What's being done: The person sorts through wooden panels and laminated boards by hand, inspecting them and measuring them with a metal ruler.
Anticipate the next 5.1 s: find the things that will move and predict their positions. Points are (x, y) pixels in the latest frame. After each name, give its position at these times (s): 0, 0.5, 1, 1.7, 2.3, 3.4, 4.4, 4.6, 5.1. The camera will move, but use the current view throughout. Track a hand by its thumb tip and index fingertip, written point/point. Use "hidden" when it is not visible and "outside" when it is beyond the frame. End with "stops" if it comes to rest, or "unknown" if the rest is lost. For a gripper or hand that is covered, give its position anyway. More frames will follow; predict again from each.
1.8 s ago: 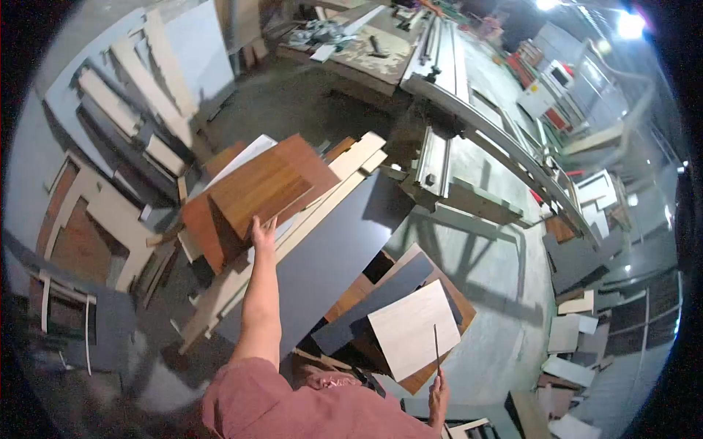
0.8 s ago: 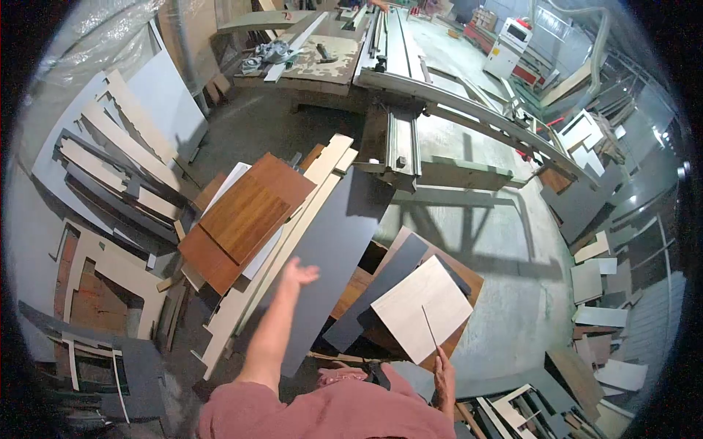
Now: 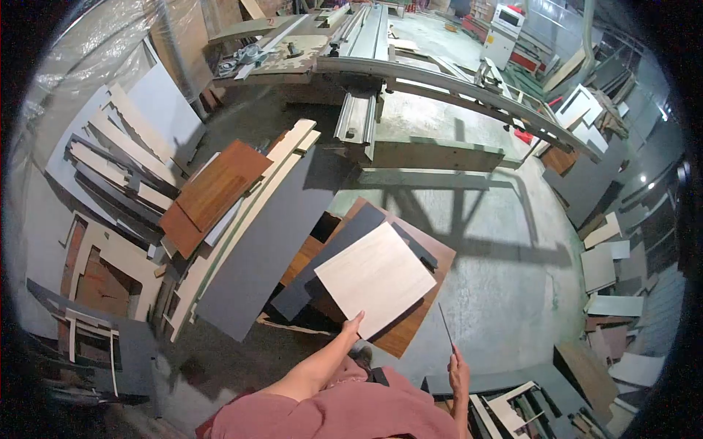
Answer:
metal ruler: (449, 334) (431, 326) (416, 326) (441, 331) (486, 307) (419, 335) (470, 306) (468, 314) (439, 279)
cream square panel: (376, 279) (373, 281) (366, 280) (368, 277) (427, 302) (390, 283) (368, 300) (365, 285) (375, 261)
left hand: (364, 312)/(362, 313) (356, 312)/(358, 313) (344, 300)/(344, 306) (344, 277)/(338, 278) (390, 328)/(382, 309) (344, 322)/(334, 304) (315, 293)/(313, 285) (343, 268)/(337, 257) (373, 248)/(365, 237)
right hand: (453, 357)/(456, 347) (442, 349)/(442, 337) (428, 346)/(428, 337) (449, 353)/(450, 342) (490, 335)/(495, 313) (434, 348)/(428, 342) (468, 326)/(471, 315) (467, 335)/(469, 323) (446, 309)/(449, 292)

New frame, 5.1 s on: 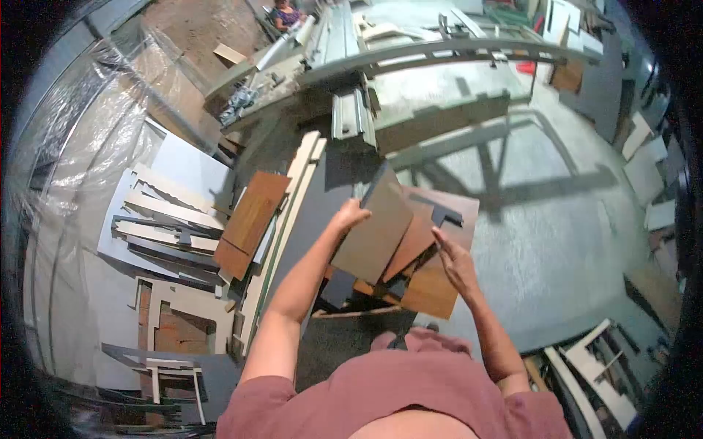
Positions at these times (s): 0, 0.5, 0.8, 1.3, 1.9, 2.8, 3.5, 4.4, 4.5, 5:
metal ruler: (423, 219) (379, 209) (346, 243) (347, 241) (445, 222) (413, 246) (435, 259) (470, 277) (480, 277) (482, 267)
cream square panel: (376, 225) (367, 230) (356, 229) (367, 227) (336, 232) (235, 213) (247, 214) stops
long narrow dark grey board: (338, 285) (338, 285) (338, 285) (338, 285) (338, 285) (338, 285) (338, 285) (353, 240) (358, 239) (346, 232)
left hand: (369, 214)/(362, 208) (341, 252)/(330, 242) (337, 257)/(337, 256) (353, 261)/(352, 254) (317, 243)/(321, 249) (229, 243)/(235, 239) (257, 232)/(268, 236) (323, 293)/(327, 306) (324, 290)/(328, 301) (306, 276)/(313, 281)
right hand: (441, 247)/(437, 230) (401, 228)/(392, 214) (380, 257)/(366, 244) (388, 245)/(368, 241) (454, 234)/(456, 228) (411, 261)/(423, 256) (433, 278)/(443, 272) (470, 296)/(475, 289) (482, 296)/(486, 290) (487, 284)/(490, 277)

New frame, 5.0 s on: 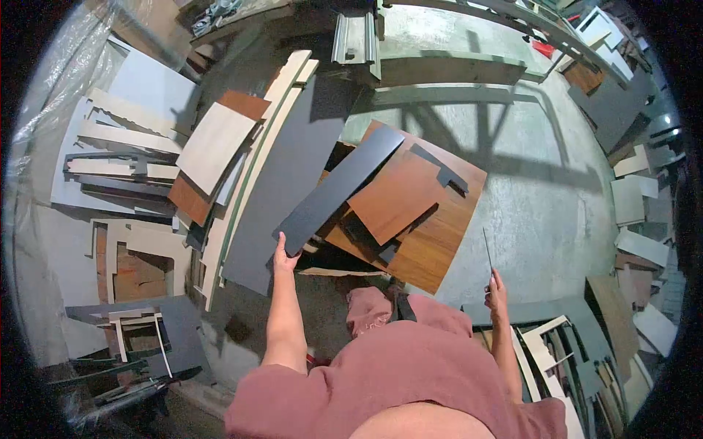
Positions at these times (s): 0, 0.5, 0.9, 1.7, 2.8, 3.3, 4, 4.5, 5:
metal ruler: (489, 258) (485, 248) (488, 236) (375, 234) (466, 197) (451, 187) (517, 194) (534, 133) (471, 174)
long narrow dark grey board: (341, 187) (320, 166) (309, 176) (356, 222) (379, 225) (365, 189) (402, 171) (398, 176) (348, 171)
left hand: (282, 232)/(288, 235) (251, 191)/(248, 187) (207, 171)/(216, 175) (304, 231)/(288, 214) (366, 290)/(258, 127) (340, 195)/(267, 113) (418, 153)/(405, 152) (411, 169)/(392, 160) (371, 193)/(357, 180)
right hand: (492, 278)/(493, 269) (488, 271)/(489, 262) (494, 262)/(493, 249) (427, 273)/(405, 250) (468, 222)/(465, 210) (461, 225)/(454, 194) (547, 256)/(561, 231) (561, 187)/(558, 160) (507, 230)/(477, 184)

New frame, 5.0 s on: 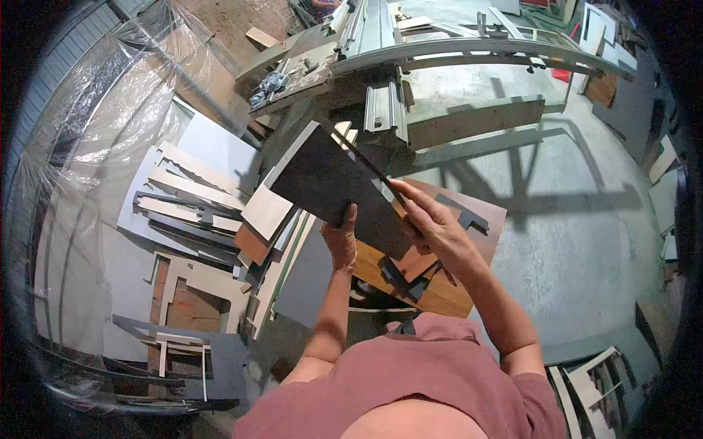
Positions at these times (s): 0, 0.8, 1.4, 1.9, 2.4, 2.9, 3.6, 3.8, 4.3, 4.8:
metal ruler: (379, 176) (437, 235) (398, 258) (399, 247) (380, 241) (361, 235) (422, 262) (460, 267) (510, 306) (445, 243)
long narrow dark grey board: (346, 198) (277, 209) (223, 203) (246, 206) (268, 199) stops
reddish-brown rectangular panel: (418, 257) (418, 257) (418, 257) (418, 257) (418, 257) (418, 257) (418, 257) (421, 242) (427, 239) (438, 225)
left hand: (353, 205)/(349, 201) (220, 219)/(226, 203) (162, 253)/(162, 240) (228, 232)/(235, 225) (254, 213)/(265, 212) (261, 205)/(272, 207) (373, 255)/(379, 265) (388, 251)/(389, 261) (399, 239)/(401, 241) (421, 237)/(418, 229)
right hand: (409, 202)/(394, 183) (445, 235)/(437, 228) (405, 258)/(399, 254) (404, 246)/(405, 244) unknown

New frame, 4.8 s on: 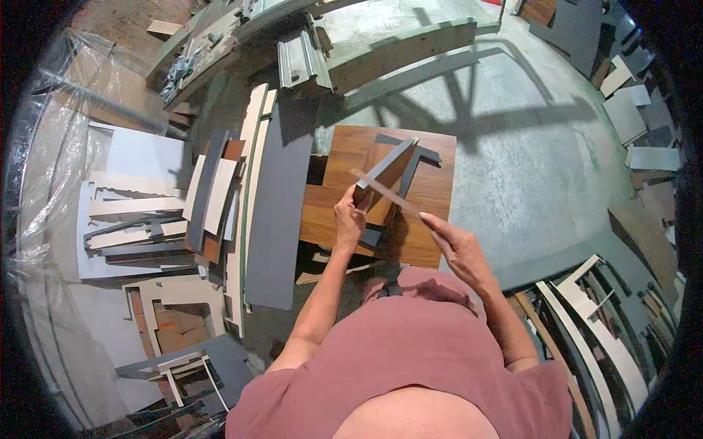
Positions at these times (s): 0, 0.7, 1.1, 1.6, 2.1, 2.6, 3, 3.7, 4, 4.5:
metal ruler: (398, 200) (446, 185) (448, 173) (445, 170) (449, 175) (346, 189) (437, 120) (441, 162) (450, 167) (455, 177)
reddish-brown rectangular panel: (384, 176) (376, 188) (374, 191) (358, 191) (297, 146) (317, 127) (355, 162) (358, 207) (359, 195) (365, 205)
left hand: (368, 193)/(362, 185) (343, 221)/(336, 213) (336, 222)/(330, 211) (310, 226)/(304, 216) (267, 205)/(275, 193) (289, 186)/(301, 181) (307, 212)/(317, 205) (347, 185)/(338, 179) (344, 178)/(333, 167) (341, 207)/(333, 186)
right hand: (437, 233)/(428, 210) (463, 192)/(450, 182) (465, 194)/(456, 179) (458, 177)/(445, 168) (450, 191)/(443, 180) (401, 213)/(389, 196) (456, 152)/(454, 135) (460, 195)/(457, 178) (465, 200)/(463, 184) (466, 203)/(463, 189)

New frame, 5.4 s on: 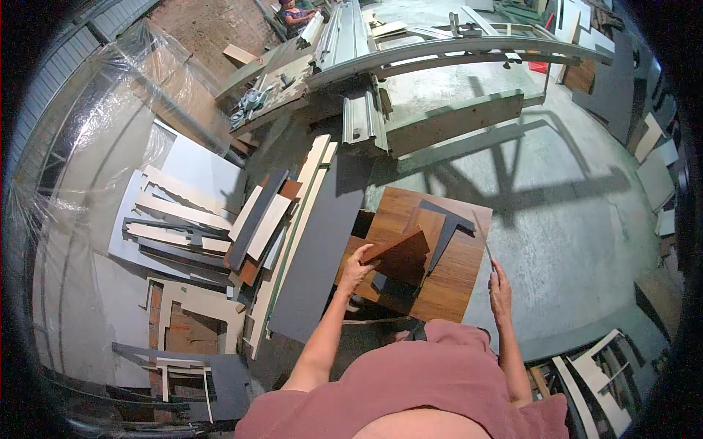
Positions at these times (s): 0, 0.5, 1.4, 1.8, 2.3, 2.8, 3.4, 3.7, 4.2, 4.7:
metal ruler: (487, 247) (465, 237) (423, 233) (381, 246) (355, 243) (353, 250) (366, 253) (409, 259) (462, 283) (484, 292)
reddish-brown rectangular panel: (398, 257) (404, 238) (358, 236) (293, 249) (247, 221) stops
small narrow golden-brown wood panel: (429, 230) (429, 230) (429, 230) (429, 230) (429, 230) (429, 230) (429, 230) (429, 230) (429, 230) (404, 238)
left hand: (377, 260)/(373, 246) (395, 249)/(388, 238) (351, 255)/(340, 243) (278, 247)/(282, 250) (242, 231)/(246, 227) (249, 227)/(261, 224) (295, 245)/(304, 246) (329, 280)/(337, 281) (373, 282)/(380, 285) (401, 273)/(414, 290)
right hand: (493, 273)/(495, 260) (478, 271)/(478, 254) (432, 249)/(430, 237) (387, 256)/(386, 249) (360, 254)/(366, 245) (357, 267)/(362, 260) (377, 271)/(379, 261) (420, 277)/(422, 270) (474, 303)/(473, 294) (491, 315)/(493, 306)

